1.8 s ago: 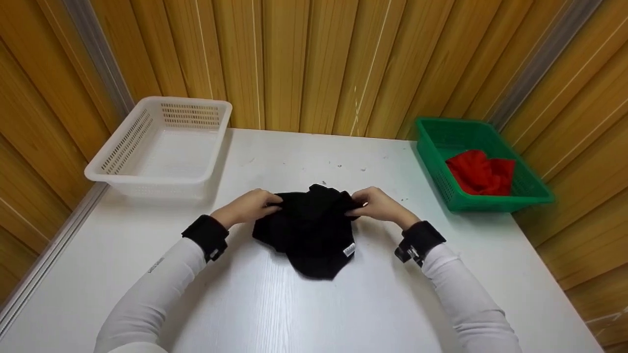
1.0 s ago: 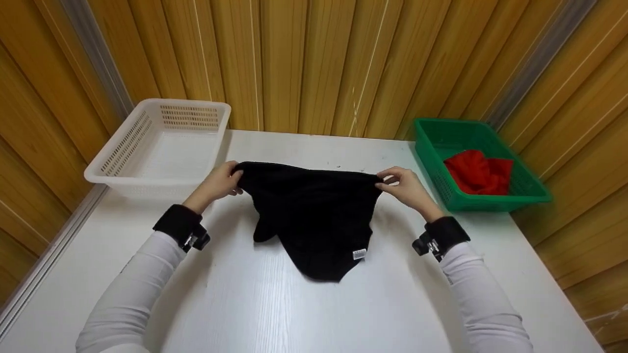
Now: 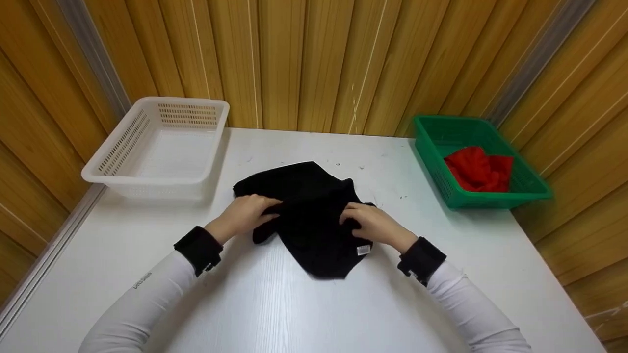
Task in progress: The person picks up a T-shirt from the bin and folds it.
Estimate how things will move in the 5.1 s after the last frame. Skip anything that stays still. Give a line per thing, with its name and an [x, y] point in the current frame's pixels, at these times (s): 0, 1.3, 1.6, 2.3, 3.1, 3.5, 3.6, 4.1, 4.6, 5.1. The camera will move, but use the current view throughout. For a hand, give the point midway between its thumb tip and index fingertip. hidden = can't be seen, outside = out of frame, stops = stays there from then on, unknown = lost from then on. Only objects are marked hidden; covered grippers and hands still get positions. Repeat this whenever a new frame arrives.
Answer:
black T-shirt: [311, 214] [313, 206] [314, 208] [319, 217] [314, 217] [318, 221] [320, 227] [320, 244] stops
left hand: [284, 213] [269, 211] [262, 208] [261, 247] [252, 199] [247, 195] [245, 197] [241, 256] [269, 215] [263, 217]
right hand: [353, 231] [338, 244] [369, 232] [410, 226] [376, 200] [385, 197] [390, 201] [397, 237] [389, 218] [386, 222]

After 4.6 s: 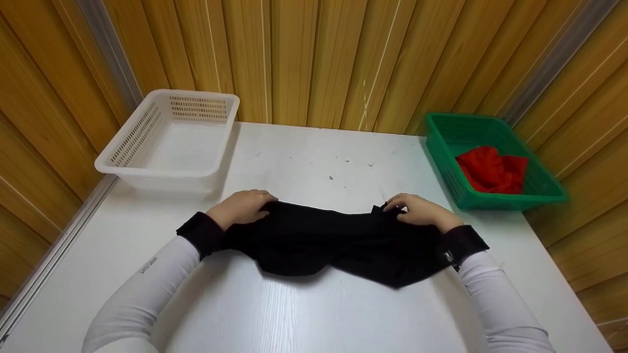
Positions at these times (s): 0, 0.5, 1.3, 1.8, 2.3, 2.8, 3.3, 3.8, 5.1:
left hand: [277, 210] [271, 211] [253, 189] [248, 225] [248, 226] [248, 226] [248, 226] [248, 224] [248, 229]
right hand: [398, 217] [394, 221] [388, 221] [399, 223] [388, 242] [377, 221] [385, 223] [431, 218] [410, 213]

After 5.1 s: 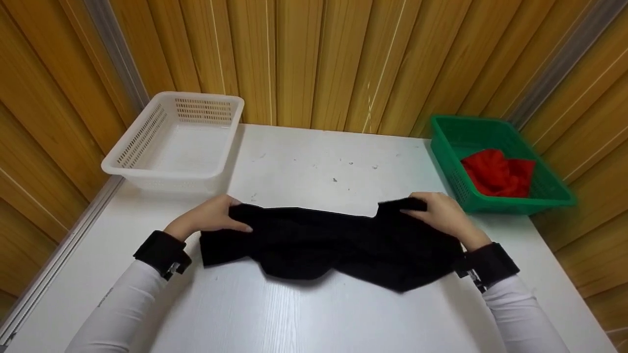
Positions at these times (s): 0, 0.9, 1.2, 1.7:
left hand: [251, 231] [281, 239] [277, 240] [243, 235]
right hand: [413, 216] [400, 251] [402, 250] [434, 249]

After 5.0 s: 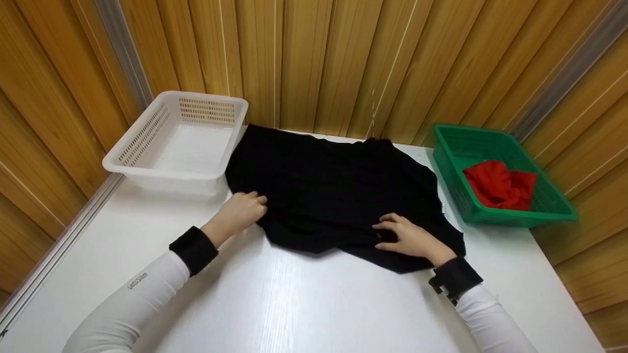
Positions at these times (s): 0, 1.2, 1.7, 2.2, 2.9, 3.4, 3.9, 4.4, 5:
left hand: [264, 215] [242, 209] [254, 244] [283, 214] [283, 207] unknown
right hand: [381, 240] [380, 240] [386, 237] [392, 224] [408, 253] [398, 246] [428, 264] [390, 234] unknown

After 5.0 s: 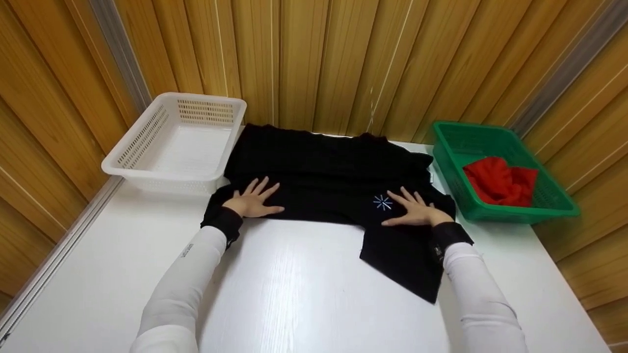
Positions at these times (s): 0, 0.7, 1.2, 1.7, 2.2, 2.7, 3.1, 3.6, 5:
black T-shirt: [336, 189] [337, 192] [338, 202] stops
left hand: [286, 200] [269, 226] [273, 222] [273, 221] [268, 216] [266, 238] [268, 237] [261, 227] [239, 236]

